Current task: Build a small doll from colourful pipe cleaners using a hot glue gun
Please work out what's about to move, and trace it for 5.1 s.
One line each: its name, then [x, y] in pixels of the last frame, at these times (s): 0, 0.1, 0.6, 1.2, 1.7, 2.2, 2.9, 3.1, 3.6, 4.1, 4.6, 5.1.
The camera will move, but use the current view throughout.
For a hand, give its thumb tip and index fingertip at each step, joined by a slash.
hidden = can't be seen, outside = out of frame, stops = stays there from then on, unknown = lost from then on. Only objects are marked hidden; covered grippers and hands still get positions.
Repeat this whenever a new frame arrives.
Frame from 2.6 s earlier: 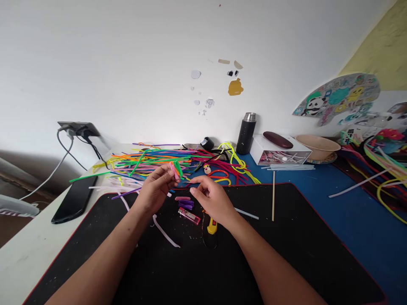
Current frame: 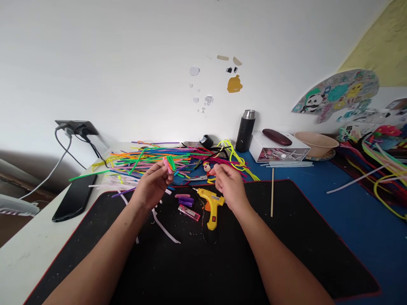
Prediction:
green and pink pipe cleaner doll body: [169, 164] [161, 160] [178, 169] [190, 178] [191, 179] [192, 179] [195, 181] [195, 181] [192, 180] [190, 177] [186, 176] [192, 183]
left hand: [169, 166]/[167, 165] [162, 162]/[159, 163] [176, 171]/[176, 169] [188, 181]/[188, 176] [190, 181]/[189, 177] [194, 183]/[191, 176] [192, 181]/[192, 177] [196, 187]/[191, 177] [192, 182]/[191, 178] [189, 181]/[189, 176] [185, 177]/[189, 171] [193, 183]/[195, 174]
right hand: [214, 162]/[213, 174] [227, 156]/[228, 172] [197, 174]/[198, 180] [191, 183]/[194, 184] [192, 183]/[195, 185] [194, 176]/[197, 179] [198, 174]/[198, 179] [196, 176]/[198, 179] [198, 173]/[198, 180] [197, 174]/[198, 180] [196, 175]/[197, 179] [194, 178]/[195, 179]

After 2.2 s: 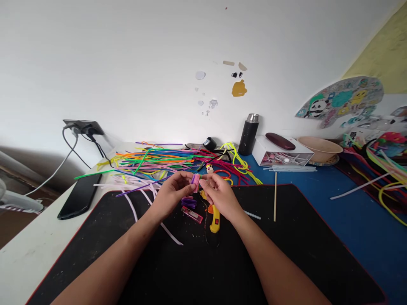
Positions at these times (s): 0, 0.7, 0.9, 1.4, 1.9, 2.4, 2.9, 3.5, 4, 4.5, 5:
green and pink pipe cleaner doll body: [196, 181] [199, 183] [199, 183] [196, 182] [194, 179] [191, 178] [196, 185] [197, 186] [196, 186] [193, 183] [180, 172]
left hand: [198, 185]/[195, 178] [196, 183]/[195, 179] [200, 189]/[195, 179] [197, 184]/[195, 180] [193, 183]/[193, 178] [189, 179]/[193, 173] [197, 185]/[199, 176] [197, 184]/[199, 179] [199, 186]/[198, 181] [196, 184]/[194, 178] [180, 170]/[180, 170]
right hand: [198, 178]/[200, 181] [202, 177]/[201, 181] [200, 178]/[201, 181] [202, 175]/[202, 182] [201, 177]/[202, 182] [200, 177]/[201, 181] [198, 180]/[198, 181] [198, 181]/[199, 182] [199, 181]/[199, 182] [199, 183]/[198, 182] [215, 170]/[216, 177]

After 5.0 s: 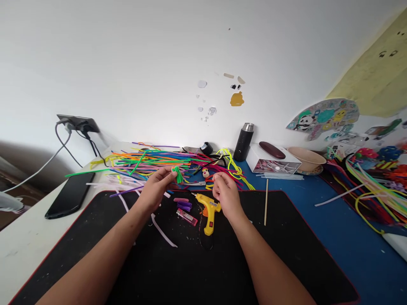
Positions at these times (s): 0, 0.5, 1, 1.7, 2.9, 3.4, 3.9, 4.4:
green and pink pipe cleaner doll body: [178, 175] [174, 174] [174, 174] [170, 172] [182, 178] [182, 178] [179, 175] [178, 174]
folded pink pipe cleaner piece: [182, 200] [182, 200] [182, 200] [180, 199] [194, 179] [197, 185] [179, 217] [177, 228]
left hand: [179, 172]/[178, 172] [175, 170]/[172, 170] [173, 170]/[172, 167] [170, 168]/[169, 167] [184, 176]/[183, 174] [183, 175]/[182, 174] [181, 173]/[178, 174] [179, 172]/[177, 173]
right hand: [212, 173]/[213, 181] [201, 179]/[211, 191] [192, 192]/[189, 193] [184, 197]/[185, 198] [193, 181]/[194, 185] [198, 190]/[199, 194] [185, 217]/[187, 221] [209, 209]/[214, 219]

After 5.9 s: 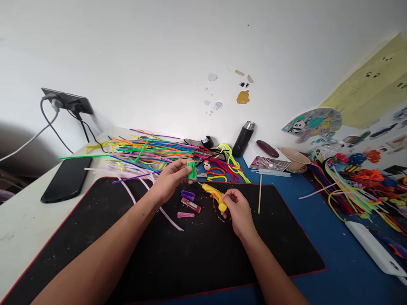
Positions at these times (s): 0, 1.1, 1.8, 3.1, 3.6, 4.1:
green and pink pipe cleaner doll body: [191, 170] [207, 211] [197, 191] [186, 165] stops
yellow hot glue gun: [218, 197] [217, 197] [224, 190] [222, 170] [218, 171] [217, 172]
left hand: [195, 168]/[192, 167] [214, 211]/[215, 205] [201, 188]/[204, 184] [185, 163]/[186, 159] [186, 164]/[182, 161] [188, 165]/[184, 163]
right hand: [221, 194]/[226, 196] [223, 195]/[219, 201] [219, 193]/[218, 199] [214, 170]/[211, 184] [212, 173]/[206, 182] [211, 173]/[205, 184]

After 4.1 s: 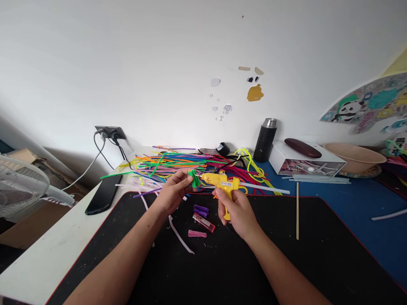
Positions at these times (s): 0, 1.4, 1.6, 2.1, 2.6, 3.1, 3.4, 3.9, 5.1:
right hand: [216, 186]/[214, 199] [215, 186]/[225, 208] [215, 186]/[225, 207] [214, 187]/[223, 210] [216, 187]/[223, 208] [215, 187]/[223, 208] [213, 189]/[222, 208] [215, 188]/[223, 208] [213, 189]/[216, 202]

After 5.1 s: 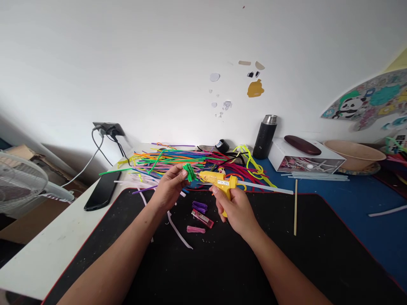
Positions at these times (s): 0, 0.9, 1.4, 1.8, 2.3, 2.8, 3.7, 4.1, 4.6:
right hand: [211, 186]/[214, 198] [211, 188]/[219, 206] [213, 186]/[222, 206] [213, 186]/[222, 205] [211, 188]/[220, 207] [212, 187]/[221, 207] [212, 187]/[221, 207] stops

